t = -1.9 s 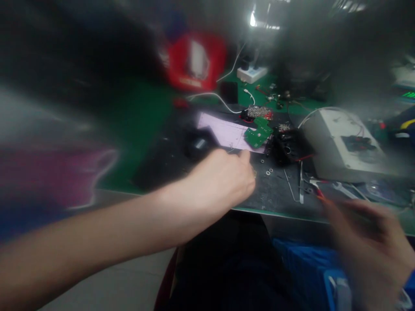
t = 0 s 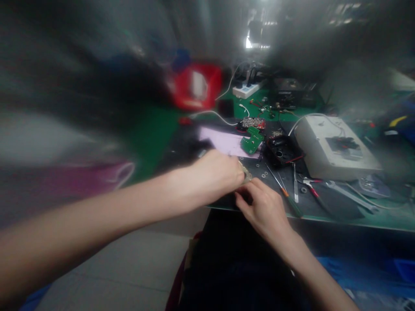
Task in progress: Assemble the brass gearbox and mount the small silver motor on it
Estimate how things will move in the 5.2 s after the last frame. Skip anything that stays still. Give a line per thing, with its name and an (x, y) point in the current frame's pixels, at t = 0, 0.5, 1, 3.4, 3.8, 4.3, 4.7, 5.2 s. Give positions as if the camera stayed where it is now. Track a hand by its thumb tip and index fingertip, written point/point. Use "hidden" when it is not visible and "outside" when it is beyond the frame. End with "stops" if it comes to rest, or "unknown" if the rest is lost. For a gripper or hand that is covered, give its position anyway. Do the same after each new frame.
brass gearbox with small silver motor: (244, 175) hidden hidden (235, 179) (236, 180) (235, 180) (235, 180) (238, 184)
screwdriver with orange and green handle: (285, 192) (285, 192) (285, 192) (266, 186) (267, 185) (265, 187) (262, 189) (278, 204)
left hand: (229, 173)/(231, 178) (233, 176)/(231, 182) (230, 178)/(231, 184) (229, 183)/(229, 176) (229, 184)/(230, 175) (230, 184)/(229, 176) (226, 180)/(226, 178) (237, 174)/(235, 181)
right hand: (240, 194)/(240, 193) (240, 194)/(243, 194) (241, 196)/(239, 188) (279, 198)/(285, 178) (274, 193)/(284, 176) (270, 195)/(286, 177) (265, 197)/(277, 180) (287, 212)/(296, 201)

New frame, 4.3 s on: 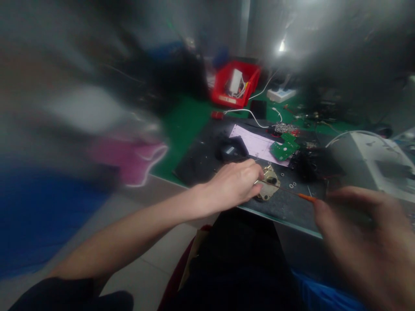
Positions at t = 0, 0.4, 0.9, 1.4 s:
screwdriver with orange and green handle: (308, 198) (306, 199) (316, 218) (313, 219)
left hand: (261, 186)/(261, 177) (259, 181)/(258, 179) (273, 178)/(267, 184) (268, 171)/(265, 167)
right hand: (320, 207)/(335, 193) (314, 209)/(328, 194) (333, 230)/(340, 220) (329, 230)/(337, 219)

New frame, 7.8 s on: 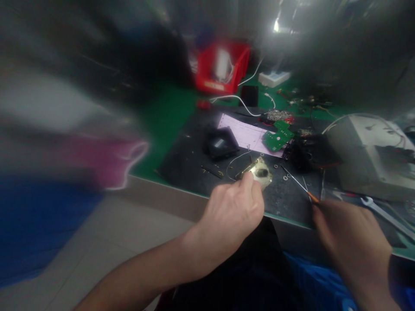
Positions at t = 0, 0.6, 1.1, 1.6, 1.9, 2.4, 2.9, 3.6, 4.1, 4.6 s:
brass gearbox with small silver motor: (260, 174) (259, 175) (257, 175) (261, 173) (261, 176) (262, 176) (261, 174) (253, 179) stops
left hand: (248, 193)/(254, 198) (247, 196)/(254, 199) (246, 197)/(252, 200) (245, 191)/(249, 191) (248, 188)/(248, 188) (252, 182)/(251, 179) (253, 180)/(252, 174) (248, 179)/(254, 178) (251, 177)/(258, 173) (251, 177)/(258, 172)
right hand: (317, 213)/(323, 207) (260, 192)/(261, 157) (257, 190)/(259, 156) (256, 189)/(258, 156) (253, 193)/(258, 158) (252, 191)/(259, 160) (252, 189)/(257, 166) (251, 192)/(257, 176) stops

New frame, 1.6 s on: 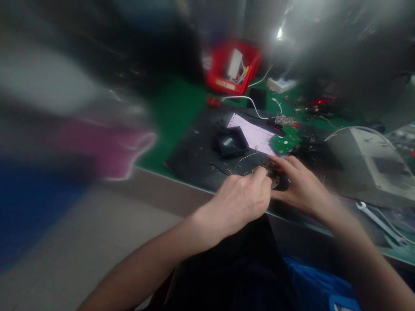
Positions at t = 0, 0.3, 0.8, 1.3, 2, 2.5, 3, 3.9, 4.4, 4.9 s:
brass gearbox with small silver motor: (270, 174) (270, 177) (271, 176) (269, 174) (261, 179) (264, 179) (261, 181) (254, 180) (252, 175) (253, 176)
left hand: (256, 190)/(259, 190) (259, 187)/(258, 187) (263, 181)/(261, 179) (264, 179)/(262, 174) (260, 178)/(265, 178) (263, 176)/(269, 173) (263, 177)/(270, 173) (255, 172)/(261, 167) (251, 182)/(252, 178) (251, 180)/(250, 180)
right hand: (263, 189)/(267, 157) (261, 192)/(265, 159) (262, 190)/(266, 162) (261, 188)/(264, 167) (260, 191)/(264, 177) (261, 192)/(263, 176) (260, 191)/(262, 176) (265, 187)/(270, 171) (261, 180)/(266, 178) (262, 179)/(266, 180)

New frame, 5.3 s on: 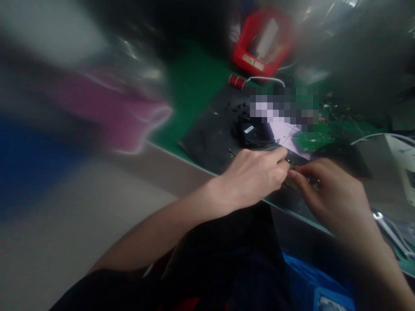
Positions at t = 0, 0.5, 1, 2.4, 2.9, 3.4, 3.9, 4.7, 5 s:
brass gearbox with small silver motor: (287, 173) (286, 174) (286, 174) (282, 169) (286, 168) (285, 172) (285, 172) (281, 169) (305, 169)
small brass standoff: hidden hidden hidden hidden hidden (273, 162) (247, 175) (243, 168) (243, 168)
left hand: (281, 174)/(277, 173) (280, 176)/(277, 174) (279, 176)/(275, 175) (275, 179)/(277, 172) (290, 176)/(290, 173) (269, 162)/(271, 160) (243, 175)/(244, 171) (272, 181)/(274, 177) (293, 184)/(300, 175)
right hand: (291, 176)/(296, 177) (291, 178)/(296, 174) (290, 178)/(297, 179) (294, 178)/(294, 174) (297, 177)/(302, 168) (319, 190)/(326, 178) (305, 203)/(309, 194) (285, 183)/(286, 156) (305, 188)/(312, 158)

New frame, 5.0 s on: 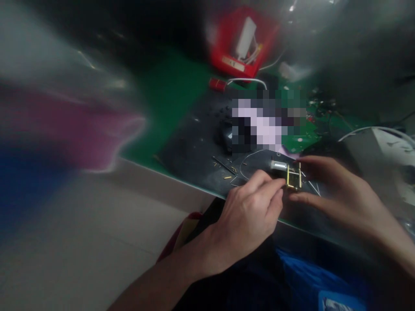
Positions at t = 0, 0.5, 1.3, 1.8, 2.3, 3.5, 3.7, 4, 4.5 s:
brass gearbox with small silver motor: (291, 176) (301, 179) (303, 179) (305, 177) (305, 177) (324, 189) stops
left hand: (280, 193)/(288, 182) (279, 187)/(284, 171) (290, 192)/(306, 164) (288, 191)/(305, 164) (289, 191)/(308, 164) (301, 198)/(334, 172) (300, 198)/(333, 172) (300, 198)/(332, 172) (302, 199)/(335, 176)
right hand: (294, 196)/(300, 162) (300, 199)/(309, 166) (298, 196)/(304, 166) (298, 196)/(305, 166) (299, 195)/(304, 166) (313, 208)/(326, 182) stops

